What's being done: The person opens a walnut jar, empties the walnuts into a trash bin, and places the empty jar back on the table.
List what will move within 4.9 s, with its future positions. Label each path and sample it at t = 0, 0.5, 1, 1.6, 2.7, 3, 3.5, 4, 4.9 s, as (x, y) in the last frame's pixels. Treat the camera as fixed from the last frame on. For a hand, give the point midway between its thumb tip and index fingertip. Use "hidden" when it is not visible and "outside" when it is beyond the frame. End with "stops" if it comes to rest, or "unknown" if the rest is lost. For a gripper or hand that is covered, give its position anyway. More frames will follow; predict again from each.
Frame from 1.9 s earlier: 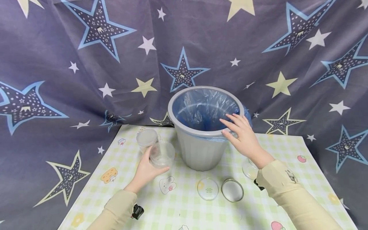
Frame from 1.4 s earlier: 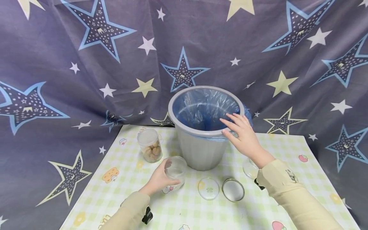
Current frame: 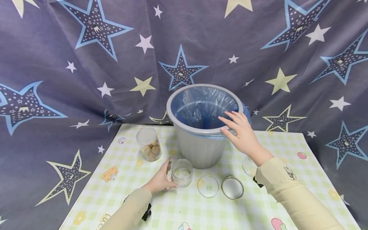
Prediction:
translucent plastic screw lid: (146, 135) (146, 135) (146, 135) (146, 136) (145, 138) (141, 137) (140, 135) (139, 137) (146, 143)
left hand: (169, 169) (143, 156) (136, 146) (142, 144) (145, 144) (142, 143) (141, 142) (141, 143) (146, 148)

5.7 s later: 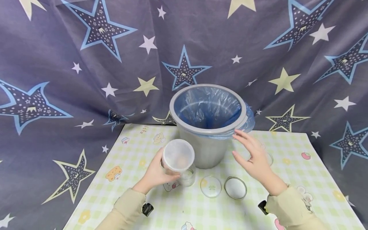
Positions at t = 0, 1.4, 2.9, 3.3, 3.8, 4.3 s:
tall clear walnut jar: (177, 160) (202, 171) stops
translucent plastic screw lid: (179, 155) (223, 171) (218, 172) (220, 169) stops
left hand: (172, 160) (203, 170) (201, 172) stops
right hand: (227, 142) (211, 165) (209, 178) (211, 161) (211, 169) (215, 159)

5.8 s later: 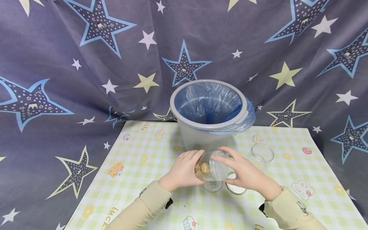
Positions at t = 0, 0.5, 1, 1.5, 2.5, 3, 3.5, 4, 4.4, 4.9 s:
tall clear walnut jar: (202, 166) (202, 166) (203, 167) (202, 166) (203, 164) (202, 164) (200, 163) (196, 161) (185, 155) (176, 155)
translucent plastic screw lid: (220, 165) (219, 166) (221, 166) (220, 164) (220, 162) (219, 163) (227, 162) (242, 164) (259, 176) (262, 186)
bunch of walnuts: (201, 169) (201, 169) (202, 169) (201, 168) (201, 167) (201, 167) (199, 166) (192, 164) (181, 159) (172, 159)
left hand: (201, 166) (200, 166) (201, 166) (200, 165) (200, 164) (200, 165) (198, 163) (191, 161) (181, 156) (170, 155)
right hand: (213, 168) (216, 153) (211, 158) (211, 165) (209, 155) (209, 163) (214, 163) (236, 164) (249, 175) (253, 182)

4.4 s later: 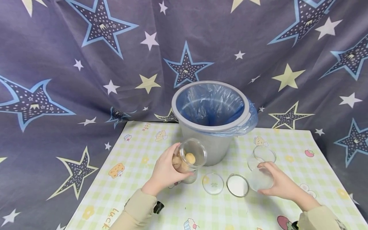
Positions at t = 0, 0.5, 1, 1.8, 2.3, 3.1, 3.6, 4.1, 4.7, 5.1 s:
tall clear walnut jar: (186, 157) (177, 156) (173, 156) (170, 156) (171, 155) (171, 157) (170, 157) (169, 156) (166, 147) (162, 139)
translucent plastic screw lid: (261, 180) (264, 189) (265, 191) stops
bunch of walnuts: (182, 161) (173, 161) (170, 159) (167, 159) (168, 159) (169, 160) (167, 162) (167, 160) (164, 151) (159, 144)
left hand: (182, 157) (172, 157) (168, 156) (165, 157) (166, 157) (167, 158) (165, 159) (165, 158) (161, 148) (156, 141)
right hand: (251, 178) (255, 184) (258, 189) (260, 189) (259, 182) (247, 140) (228, 116) (218, 120) stops

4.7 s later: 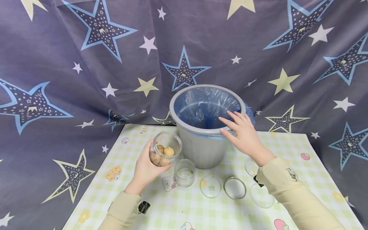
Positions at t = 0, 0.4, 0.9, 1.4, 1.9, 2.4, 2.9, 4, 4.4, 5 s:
tall clear walnut jar: (164, 150) (159, 141) (158, 124) (162, 114) (163, 110) (163, 107) (162, 106) (166, 105) (167, 103) (169, 102)
bunch of walnuts: (162, 154) (156, 147) (155, 130) (159, 119) (162, 114) (164, 112) (164, 110) (176, 109) (179, 110) (185, 110)
left hand: (159, 151) (154, 143) (154, 126) (159, 116) (161, 111) (162, 108) (164, 105) (169, 104) (169, 103) (170, 98)

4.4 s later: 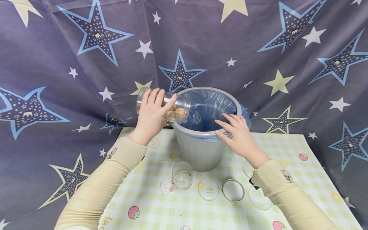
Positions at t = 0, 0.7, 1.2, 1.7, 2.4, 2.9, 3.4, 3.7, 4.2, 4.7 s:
tall clear walnut jar: (163, 106) (165, 105) (164, 105) (165, 105) (166, 103) (166, 102) (165, 102) (162, 104) (158, 110) (157, 113)
left hand: (165, 106) (166, 101) (166, 102) (167, 103) (169, 102) (171, 100) (168, 100) (163, 102) (158, 109) (153, 114)

